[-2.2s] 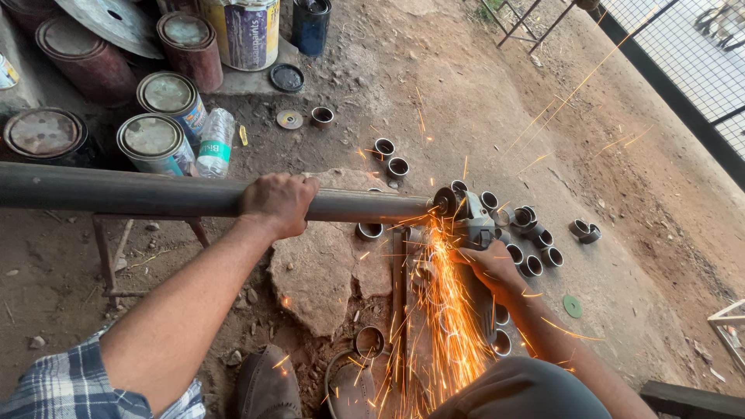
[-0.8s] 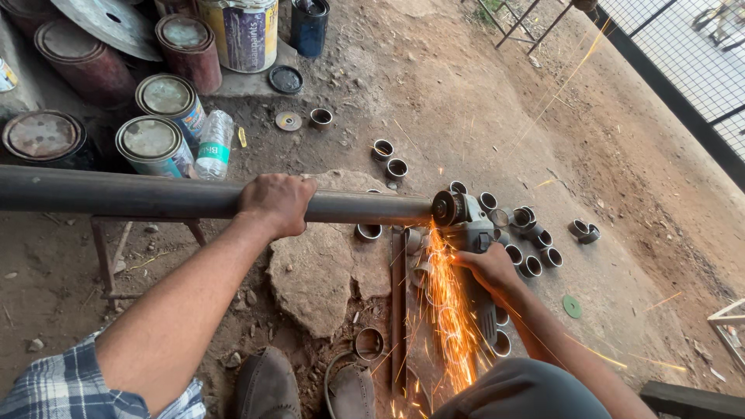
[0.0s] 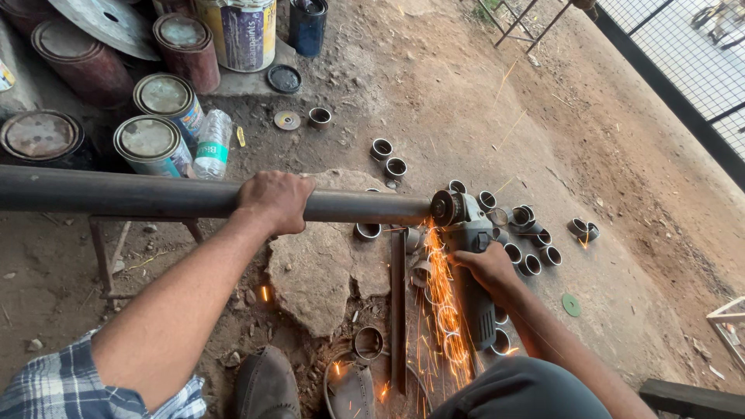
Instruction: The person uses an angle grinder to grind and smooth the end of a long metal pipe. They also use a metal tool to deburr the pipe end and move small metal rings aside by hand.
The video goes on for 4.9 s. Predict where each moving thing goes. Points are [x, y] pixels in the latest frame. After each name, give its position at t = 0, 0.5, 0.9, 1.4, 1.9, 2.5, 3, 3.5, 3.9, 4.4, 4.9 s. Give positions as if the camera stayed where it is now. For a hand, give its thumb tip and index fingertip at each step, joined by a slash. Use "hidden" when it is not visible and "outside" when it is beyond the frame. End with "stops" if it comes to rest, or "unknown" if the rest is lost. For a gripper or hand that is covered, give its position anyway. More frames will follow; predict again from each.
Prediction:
left hand: [290, 213]/[298, 198] [293, 215]/[301, 198] [295, 222]/[305, 196] [302, 202]/[305, 197] [301, 203]/[306, 193] [300, 210]/[305, 195] [297, 211]/[306, 194] stops

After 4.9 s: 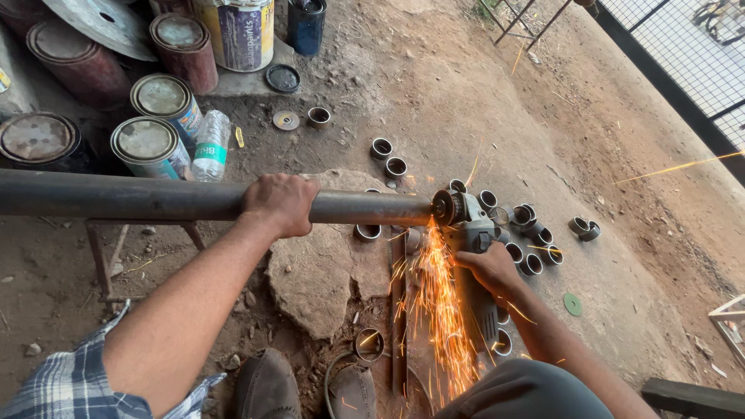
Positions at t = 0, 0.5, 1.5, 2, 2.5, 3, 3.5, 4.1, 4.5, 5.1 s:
left hand: [295, 215]/[304, 196] [300, 220]/[305, 198] [302, 226]/[305, 199] [303, 230]/[307, 201] [304, 228]/[307, 200] [304, 231]/[306, 204] [304, 230]/[308, 198] [298, 220]/[305, 194] [302, 223]/[307, 196] [308, 210]/[317, 188]

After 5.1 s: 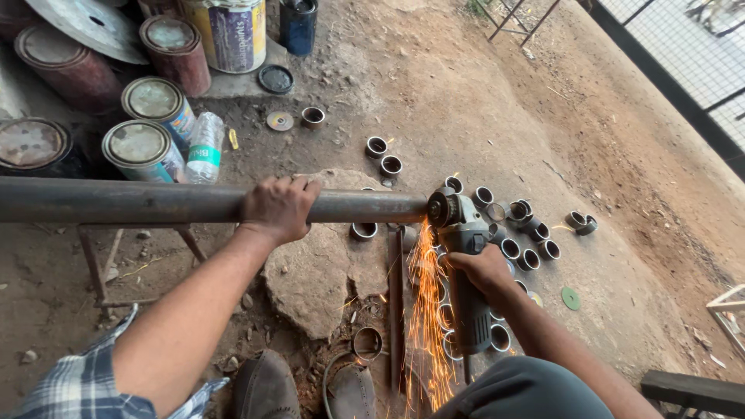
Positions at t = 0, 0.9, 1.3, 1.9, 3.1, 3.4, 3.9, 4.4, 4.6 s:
left hand: [301, 211]/[309, 188] [299, 215]/[302, 197] [299, 216]/[301, 196] [300, 223]/[297, 198] [303, 230]/[299, 200] stops

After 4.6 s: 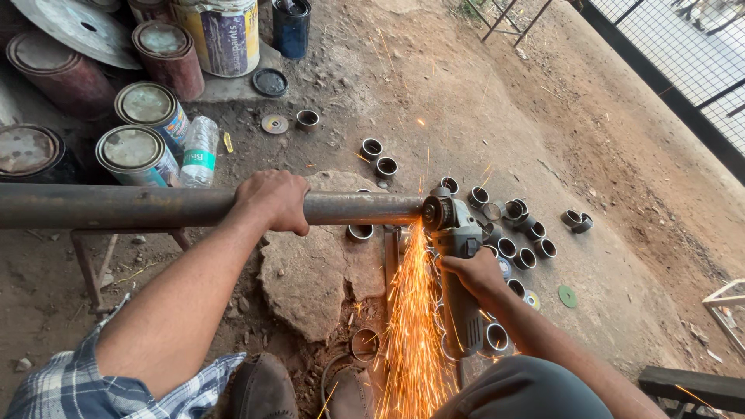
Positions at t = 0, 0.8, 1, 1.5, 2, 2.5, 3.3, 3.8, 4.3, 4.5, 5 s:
angle grinder: [460, 269] [462, 279] [465, 273] [454, 280] [454, 275] [505, 251] [479, 271] [406, 316] [328, 300] [318, 283] [293, 256]
long metal pipe: [213, 207] [212, 208] [215, 209] [211, 209] [212, 210] [199, 201] [242, 213] stops
left hand: [300, 232]/[296, 202] [305, 234]/[300, 204] [301, 232]/[300, 203] [297, 233]/[294, 204] [298, 236]/[298, 208] [306, 224]/[312, 177] [437, 286]/[429, 305] [400, 358]/[386, 343] [342, 332]/[317, 332] [332, 322]/[305, 320] [313, 282]/[278, 270]
right hand: [444, 264]/[451, 265] [446, 269]/[450, 276] [448, 264]/[454, 270] [437, 274]/[443, 275] [439, 269]/[445, 272] [498, 231]/[490, 242] [491, 214]/[453, 226] [400, 288]/[386, 291] [347, 344]/[357, 302] [352, 363]/[346, 310] [349, 361]/[337, 304]

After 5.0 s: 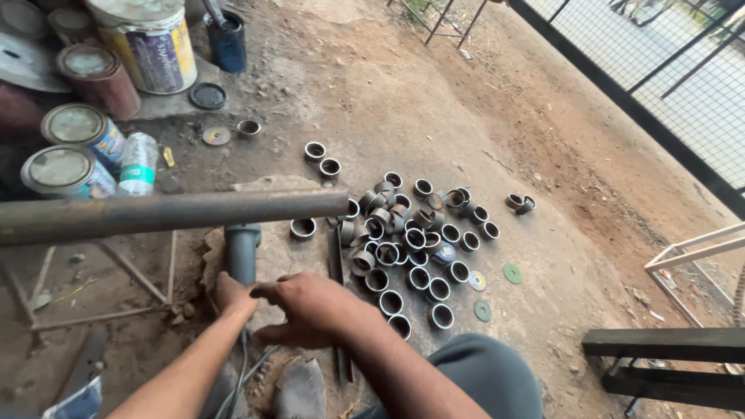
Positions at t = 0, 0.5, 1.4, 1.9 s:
left hand: [266, 282]/[230, 274] [269, 297]/[230, 281] [223, 256]/[225, 208] [221, 289]/[235, 241]
right hand: [261, 342]/[254, 292] [264, 341]/[258, 291] [370, 271]/[363, 234] [328, 296]/[322, 253]

